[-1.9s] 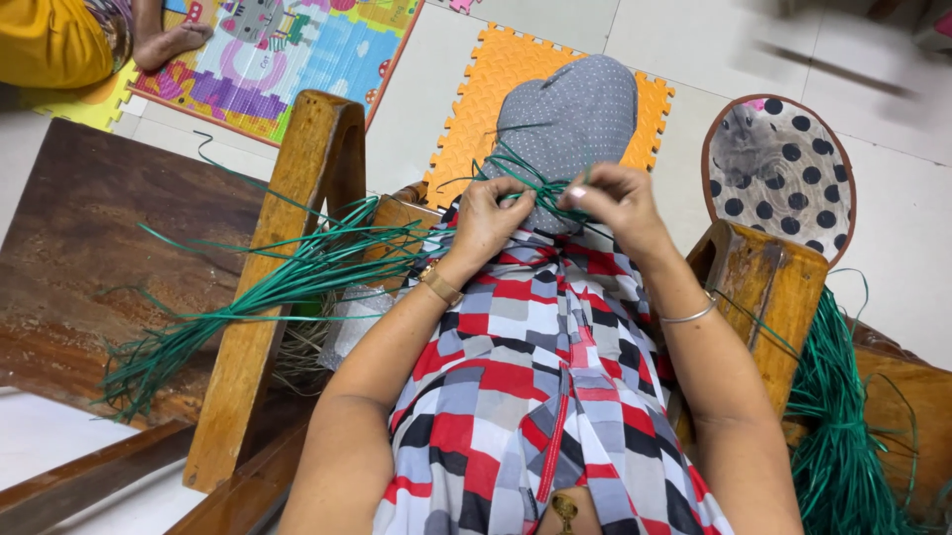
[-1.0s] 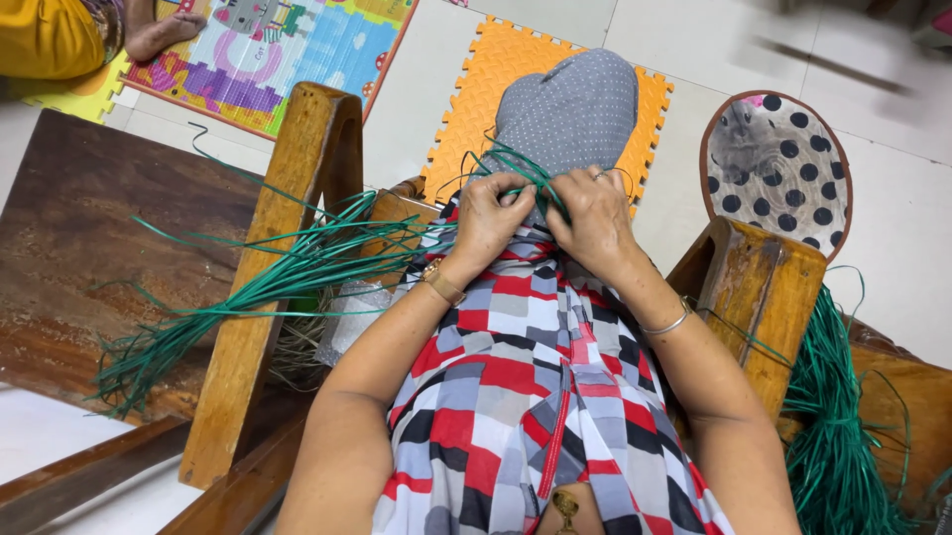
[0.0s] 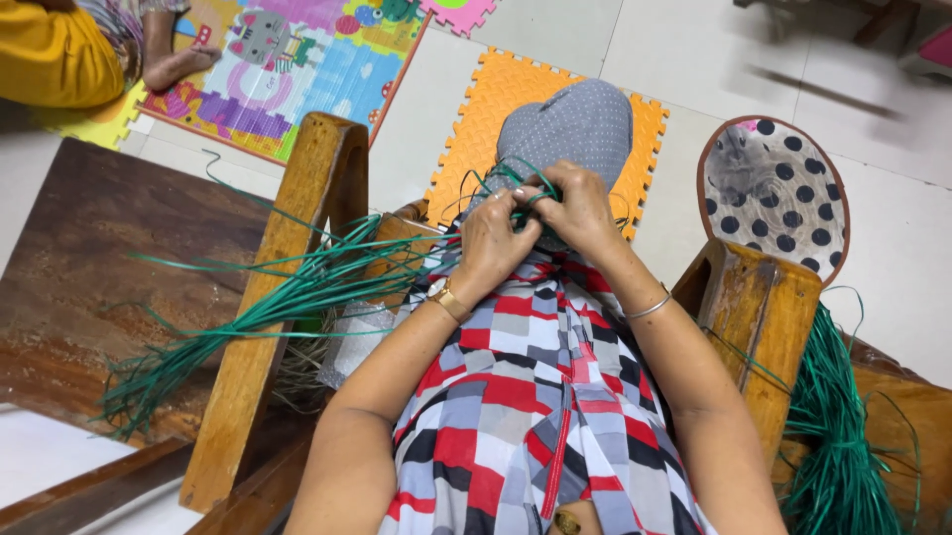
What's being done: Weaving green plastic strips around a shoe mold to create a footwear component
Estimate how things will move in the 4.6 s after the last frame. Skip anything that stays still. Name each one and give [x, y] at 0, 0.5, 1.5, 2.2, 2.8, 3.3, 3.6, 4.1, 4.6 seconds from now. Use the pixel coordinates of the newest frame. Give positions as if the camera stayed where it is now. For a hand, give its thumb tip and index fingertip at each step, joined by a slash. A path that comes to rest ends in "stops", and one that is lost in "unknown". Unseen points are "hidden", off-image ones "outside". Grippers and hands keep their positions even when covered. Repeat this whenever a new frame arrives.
woven green strip piece: [531, 202] [542, 210] [551, 205] [535, 207] [549, 212] [552, 210] [548, 211] [535, 214] [533, 209]
left hand: [534, 218]/[525, 211] [532, 216]/[531, 210] [538, 211]/[532, 205] [529, 213]/[533, 207] [536, 209]/[532, 211] [538, 208]/[533, 206] [534, 201]/[529, 201] [538, 192]/[522, 203] [512, 157]/[509, 165]
right hand: [523, 195]/[531, 190] [550, 234]/[555, 229] [567, 210]/[571, 207] [554, 225]/[549, 217] [673, 137]/[686, 93] [575, 210]/[586, 192] [539, 244]/[562, 226] [564, 230]/[557, 222] [542, 235]/[557, 217]

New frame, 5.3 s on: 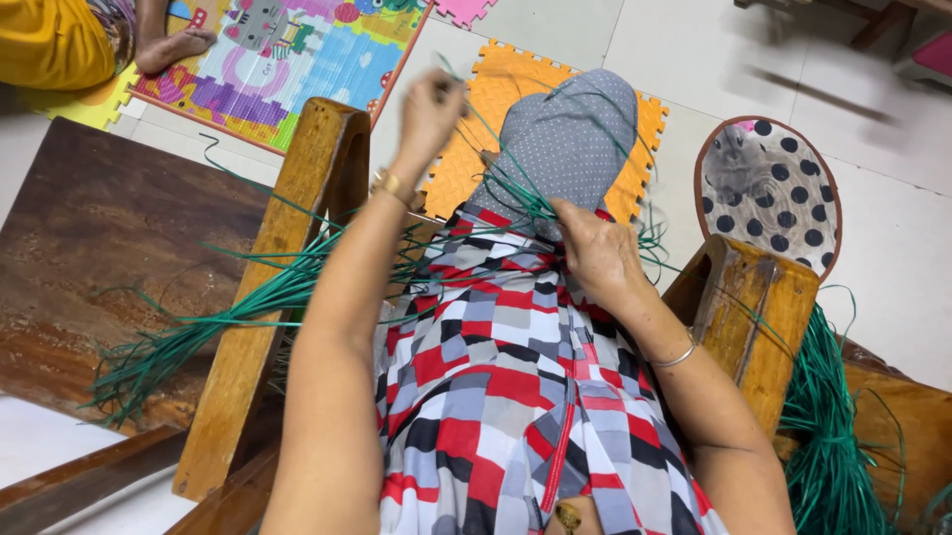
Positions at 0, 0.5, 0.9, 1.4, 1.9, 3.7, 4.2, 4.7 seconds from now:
woven green strip piece: [538, 208] [563, 200] [531, 227] [542, 221] [555, 233] stops
single green plastic strip: hidden hidden hidden hidden [335, 190] [619, 123] [655, 139] [633, 124]
left hand: [458, 89]/[457, 83] [548, 237]/[585, 136] [455, 19]/[458, 9] [333, 161]/[329, 152] [439, 295]/[432, 295] [487, 171]/[486, 190] [488, 171]/[492, 188] [362, 157]/[361, 153]
right hand: [567, 225]/[556, 199] [576, 216]/[562, 206] [556, 250]/[548, 229] [559, 251]/[572, 197] [553, 213]/[562, 169] [853, 63]/[837, 74] unknown

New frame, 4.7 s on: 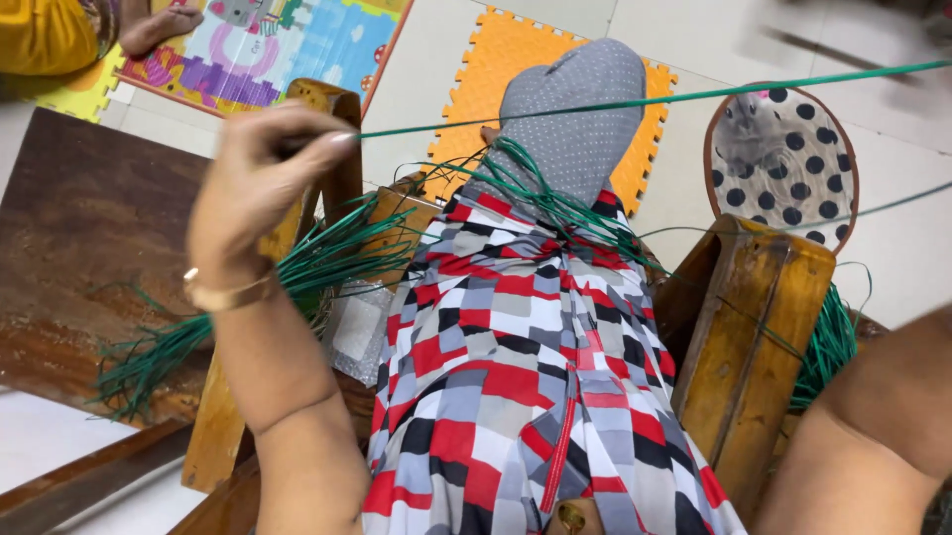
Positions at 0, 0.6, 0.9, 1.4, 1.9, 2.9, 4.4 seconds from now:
woven green strip piece: [568, 214] [550, 208] [534, 202] [526, 200] [537, 189] [531, 188] [535, 202]
single green plastic strip: [640, 103] [680, 224] hidden hidden hidden hidden hidden
left hand: [352, 147]/[351, 143] [522, 195]/[518, 188] [522, 201]/[515, 200] [517, 204]/[514, 202] [525, 190]/[526, 184] [521, 196]/[523, 193] [523, 197]/[518, 198]
right hand: [907, 86]/[890, 87] [562, 196]/[561, 194] [548, 198]/[547, 200] [538, 196]/[539, 200] [547, 181]/[551, 182] [535, 213]/[538, 210] [540, 191]/[542, 177]

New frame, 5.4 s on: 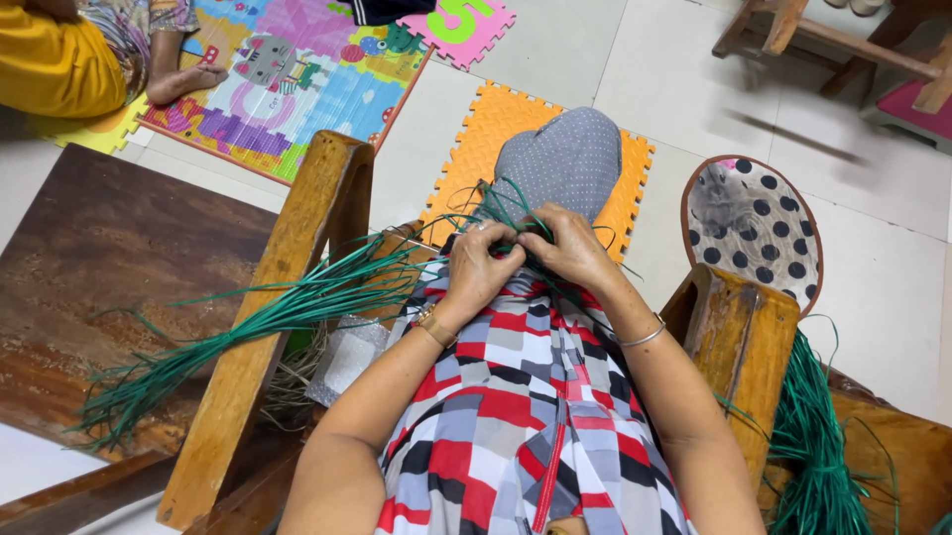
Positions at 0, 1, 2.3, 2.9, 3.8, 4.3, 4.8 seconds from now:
woven green strip piece: [521, 235] [524, 240] [525, 247] [514, 247] [537, 255] [535, 242] [533, 247]
left hand: [520, 249]/[517, 246] [515, 242]/[513, 242] [521, 246]/[512, 243] [514, 232]/[511, 241] [522, 232]/[507, 247] stops
right hand: [524, 244]/[525, 233] [531, 260]/[532, 258] [532, 225]/[535, 220] [526, 265]/[536, 263] [684, 220]/[685, 199] [535, 268]/[543, 267] [543, 264]/[550, 259]

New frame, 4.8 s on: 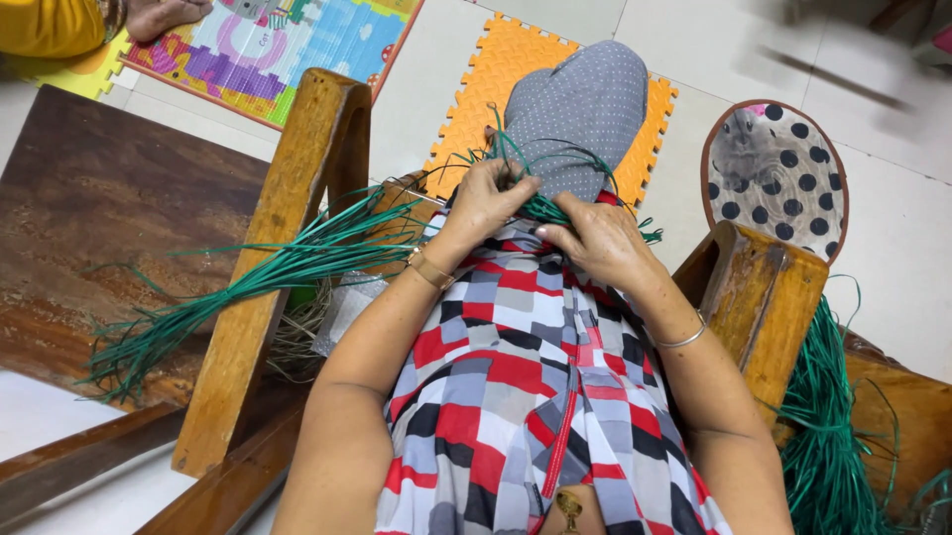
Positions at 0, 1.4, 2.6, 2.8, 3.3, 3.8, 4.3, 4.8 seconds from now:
single green plastic strip: hidden hidden hidden hidden [383, 247] [406, 196] [628, 41] [645, 71]
left hand: [535, 186]/[527, 189] [422, 40]/[382, 10] [387, 219]/[380, 212] [373, 209]/[369, 204] [357, 195]/[352, 190] [338, 184]/[330, 183] [332, 185]/[325, 184] [416, 160]/[422, 135]
right hand: [554, 227]/[561, 222] [560, 225]/[566, 236] [496, 204]/[492, 195] [464, 210]/[456, 205] [437, 231]/[439, 222] [495, 162]/[485, 163] outside [586, 185]/[578, 185]

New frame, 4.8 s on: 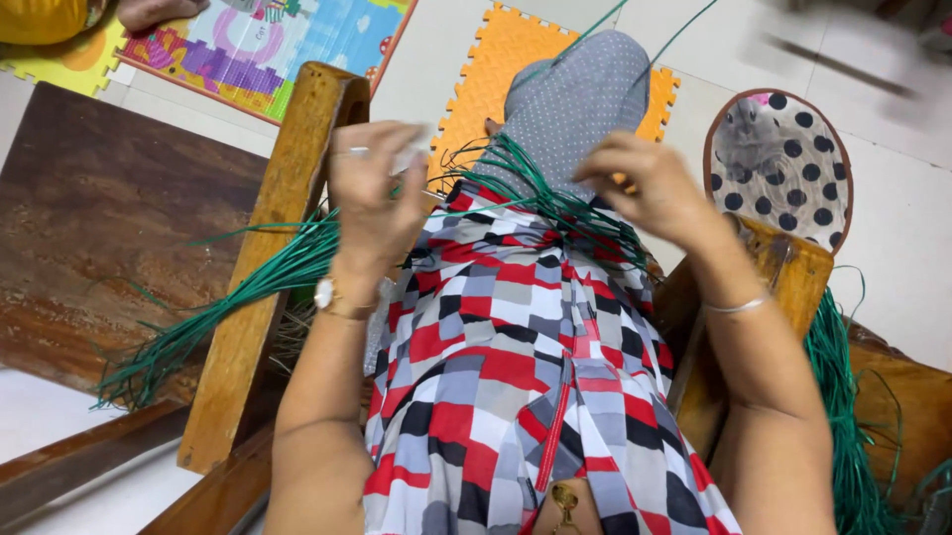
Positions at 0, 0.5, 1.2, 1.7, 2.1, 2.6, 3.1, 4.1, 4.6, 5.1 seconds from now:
woven green strip piece: [565, 211] [559, 208] [541, 200] [538, 190] [542, 196] [537, 181] [540, 193] [544, 192] [547, 197] [536, 199]
single green plastic strip: [654, 62] [630, 127] [614, 139] [610, 143] [576, 165] [606, 260] [613, 273] [587, 262] [600, 264] [566, 260]
left hand: [425, 155]/[431, 129] [508, 195]/[506, 193] [535, 201]/[528, 201] [531, 191]/[526, 191] [527, 189]/[521, 191] [535, 201]/[529, 200] [532, 199]/[529, 200] [534, 198]/[527, 197] [537, 193]/[530, 194] [539, 198]/[535, 195]
right hand: [594, 179]/[586, 178] [562, 192]/[559, 185] [549, 197]/[549, 193] [546, 208]/[555, 200] [609, 165]/[591, 170] [541, 196]/[533, 181] [546, 213]/[544, 209] [550, 207]/[552, 205] [526, 232]/[544, 198] [535, 213]/[539, 197]

